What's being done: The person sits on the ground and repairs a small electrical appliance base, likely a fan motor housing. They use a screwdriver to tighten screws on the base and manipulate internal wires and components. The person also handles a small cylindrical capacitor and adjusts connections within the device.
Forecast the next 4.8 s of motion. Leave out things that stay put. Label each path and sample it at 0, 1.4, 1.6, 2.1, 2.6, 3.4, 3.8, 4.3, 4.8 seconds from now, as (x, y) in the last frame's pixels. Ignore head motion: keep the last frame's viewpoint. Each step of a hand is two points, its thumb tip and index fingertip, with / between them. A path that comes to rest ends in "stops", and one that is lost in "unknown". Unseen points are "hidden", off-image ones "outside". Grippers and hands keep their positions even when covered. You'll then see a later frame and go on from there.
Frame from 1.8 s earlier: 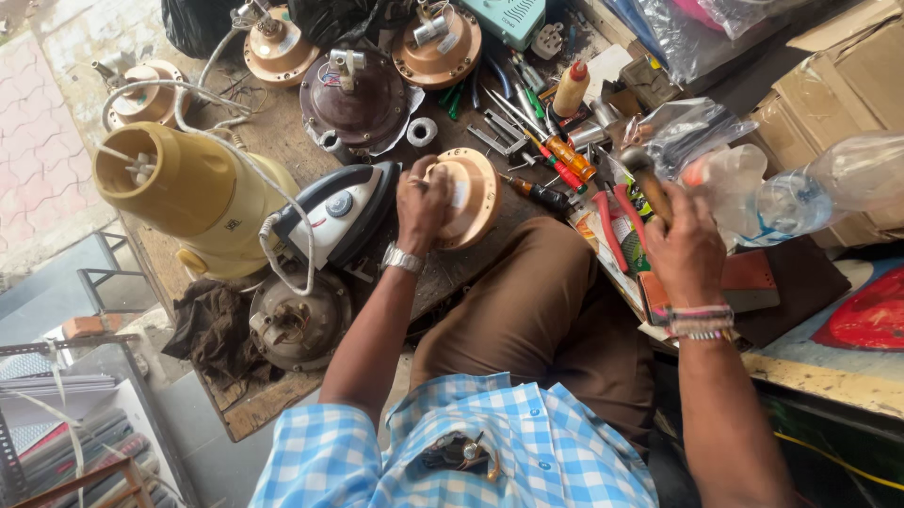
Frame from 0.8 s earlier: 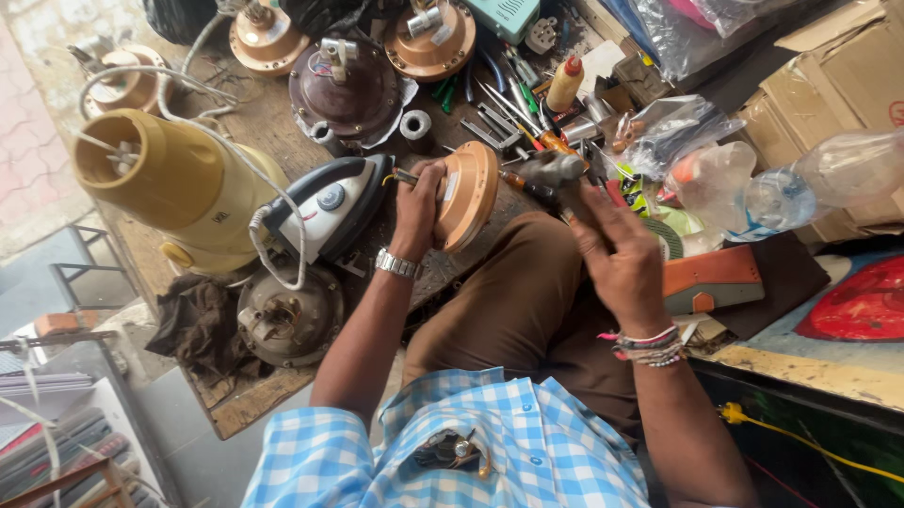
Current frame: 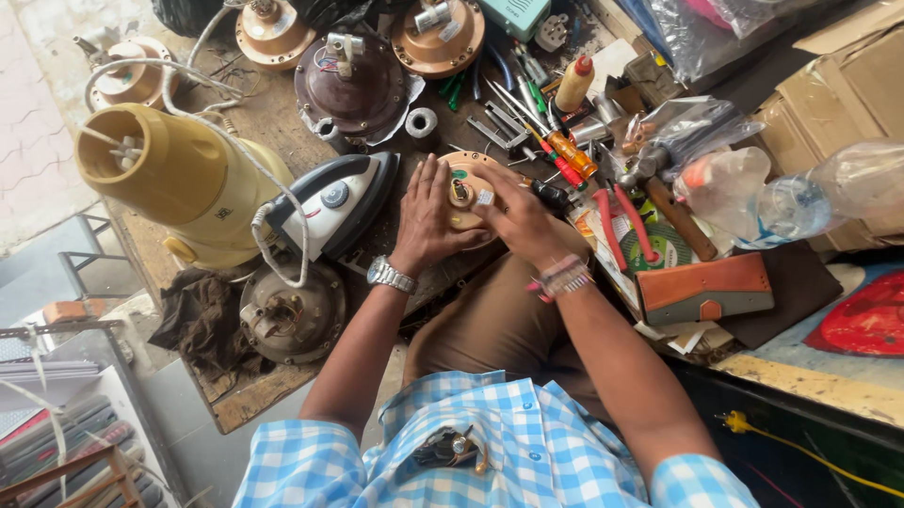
copper-coloured fan motor housing: (463, 198) (465, 200) (469, 204) (478, 212) (505, 263) (463, 330) (459, 362) (453, 227) (450, 208)
left hand: (486, 234)/(442, 160) (484, 235)/(445, 166) (485, 222)/(447, 160) (462, 114)/(476, 149) (383, 28)/(422, 138) outside/(417, 186) (433, 33)/(406, 223) (460, 108)/(453, 161) (465, 133)/(463, 166)
right hand: (478, 208)/(478, 172) (460, 214)/(484, 175) (486, 187)/(510, 170) (558, 203)/(547, 187) (483, 269)/(470, 243) (475, 293)/(466, 271) (479, 288)/(476, 257) (546, 217)/(542, 176) (453, 250)/(489, 184)

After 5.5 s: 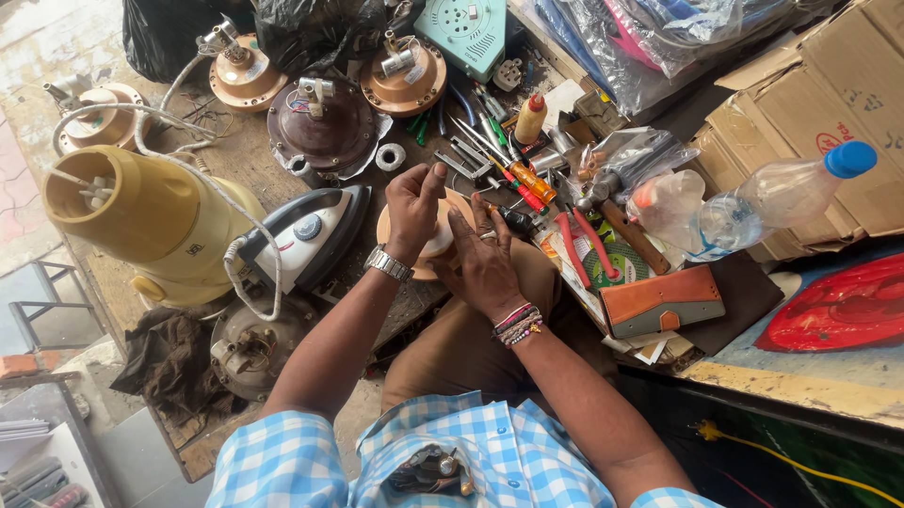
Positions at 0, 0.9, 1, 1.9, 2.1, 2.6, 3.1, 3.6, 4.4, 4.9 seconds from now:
small oil bottle with red cap: (530, 120) (530, 120) (530, 120) (530, 120) (530, 120) (530, 116) (528, 128) (467, 196) (455, 197) (457, 196)
left hand: (441, 167)/(439, 197) (440, 172)/(440, 201) (441, 171)/(439, 201) (431, 189)/(432, 208) (426, 203)/(419, 192) (443, 286)/(402, 210) (429, 273)/(402, 196) stops
right hand: (431, 262)/(455, 208) (436, 253)/(455, 203) (434, 254)/(455, 202) (440, 251)/(452, 206) (448, 241)/(461, 200) (531, 135)/(562, 108) (522, 145)/(541, 121) (459, 212)/(478, 173) (448, 213)/(467, 173) (449, 212)/(468, 172)

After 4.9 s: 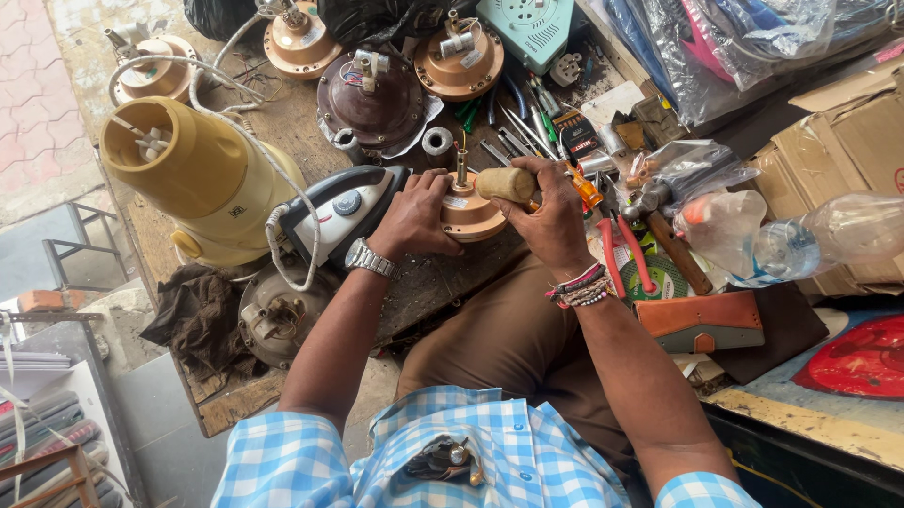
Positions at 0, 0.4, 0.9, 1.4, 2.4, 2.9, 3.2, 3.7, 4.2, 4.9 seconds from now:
small oil bottle with red cap: (503, 185) (535, 176) (624, 116) (591, 125) stops
left hand: (457, 253)/(449, 179) (457, 254)/(450, 180) (479, 269)/(460, 184) (474, 243)/(450, 174) unknown
right hand: (492, 200)/(518, 161) (529, 187)/(564, 153) (618, 129)/(655, 117) (585, 148)/(614, 116) (511, 205)/(518, 181) (509, 206)/(513, 186) (508, 205)/(514, 186) (475, 213)/(490, 189) (472, 216)/(480, 198) (468, 215)/(478, 198)

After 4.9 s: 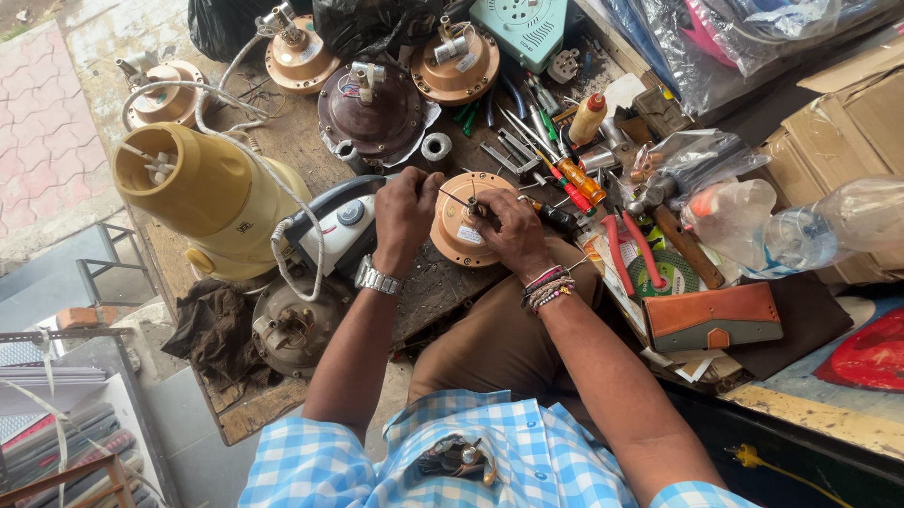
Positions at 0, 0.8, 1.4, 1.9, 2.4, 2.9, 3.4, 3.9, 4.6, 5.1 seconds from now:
left hand: (439, 175)/(428, 186) (453, 196)/(458, 198) (478, 195)/(474, 180) (441, 151)/(441, 158) (477, 192)/(471, 189) (452, 186)/(442, 191) (426, 182)/(420, 176) (455, 201)/(451, 196) (377, 193)/(374, 197) (369, 256)/(375, 256)
right hand: (470, 218)/(478, 200) (472, 216)/(479, 198) (473, 215)/(480, 191) (466, 216)/(477, 198) (474, 212)/(482, 197) (475, 214)/(482, 199) (475, 216)/(482, 198) (473, 213)/(480, 197) (487, 210)/(484, 195) (501, 195)/(500, 184)

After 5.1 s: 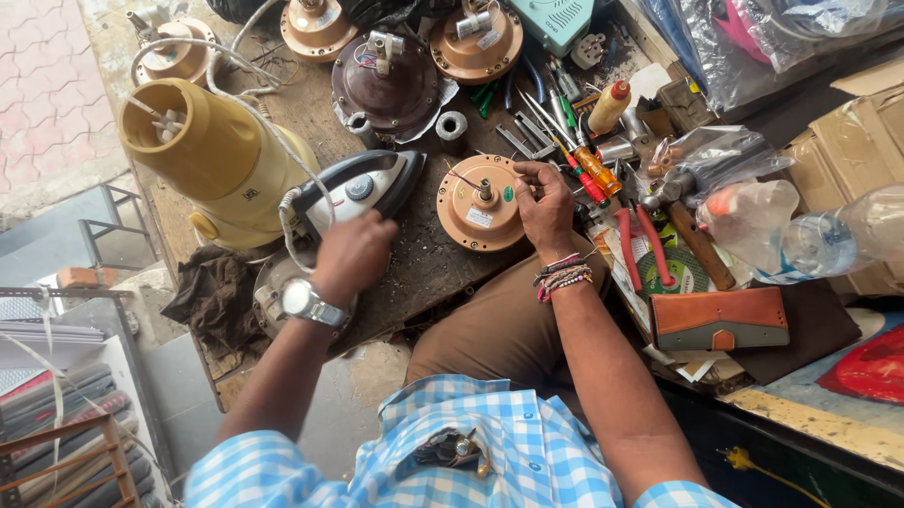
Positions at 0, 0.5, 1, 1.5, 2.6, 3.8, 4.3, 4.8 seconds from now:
small white plastic wire connector: hidden hidden (473, 222) (480, 217) (478, 220) (500, 211) stops
left hand: (380, 234)/(386, 235) (397, 253)/(386, 257) (464, 239)/(471, 210) (403, 210)/(402, 206) (383, 265)/(381, 252) (401, 256)/(402, 254) (491, 220)/(481, 215) (491, 219)/(479, 218)
right hand: (518, 180)/(517, 168) (517, 185)/(515, 173) (477, 231)/(479, 203) (488, 214)/(490, 199) (487, 213)/(489, 201) (513, 207)/(516, 198) (518, 215)/(521, 205) (515, 214)/(518, 206)

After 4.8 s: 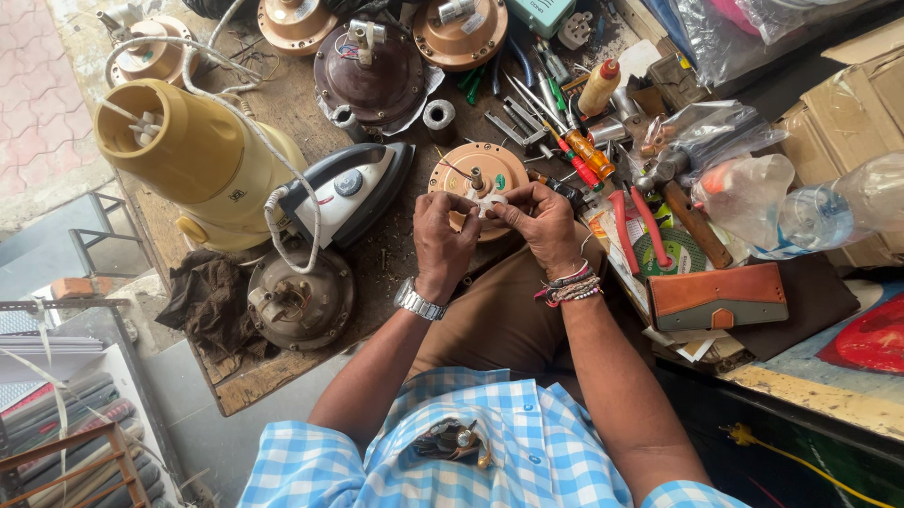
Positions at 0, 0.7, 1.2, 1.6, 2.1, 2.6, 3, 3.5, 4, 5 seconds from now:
small white plastic wire connector: (487, 206) (488, 203) (491, 194) (489, 191) (486, 187) (487, 186) (485, 186) (478, 185) (470, 183) (473, 177)
green-handled screwdriver: (558, 138) (558, 138) (558, 138) (558, 138) (558, 138) (558, 138) (558, 138) (558, 138) (550, 129) (535, 111)
left hand: (476, 211)/(464, 210) (466, 204)/(465, 180) (484, 172)/(471, 171) (478, 179)/(475, 169) (478, 180)/(475, 167) (479, 180)/(473, 170) (479, 184)/(473, 168) (472, 201)/(477, 162) (476, 192)/(476, 160) (479, 189)/(476, 157)
right hand: (500, 205)/(503, 197) (493, 208)/(495, 191) (486, 208)/(499, 190) (483, 200)/(492, 185) (482, 192)/(489, 178) (477, 192)/(490, 178) (485, 188)/(485, 172) (485, 190)/(486, 170) (528, 132)/(529, 123) (549, 125)/(543, 109)

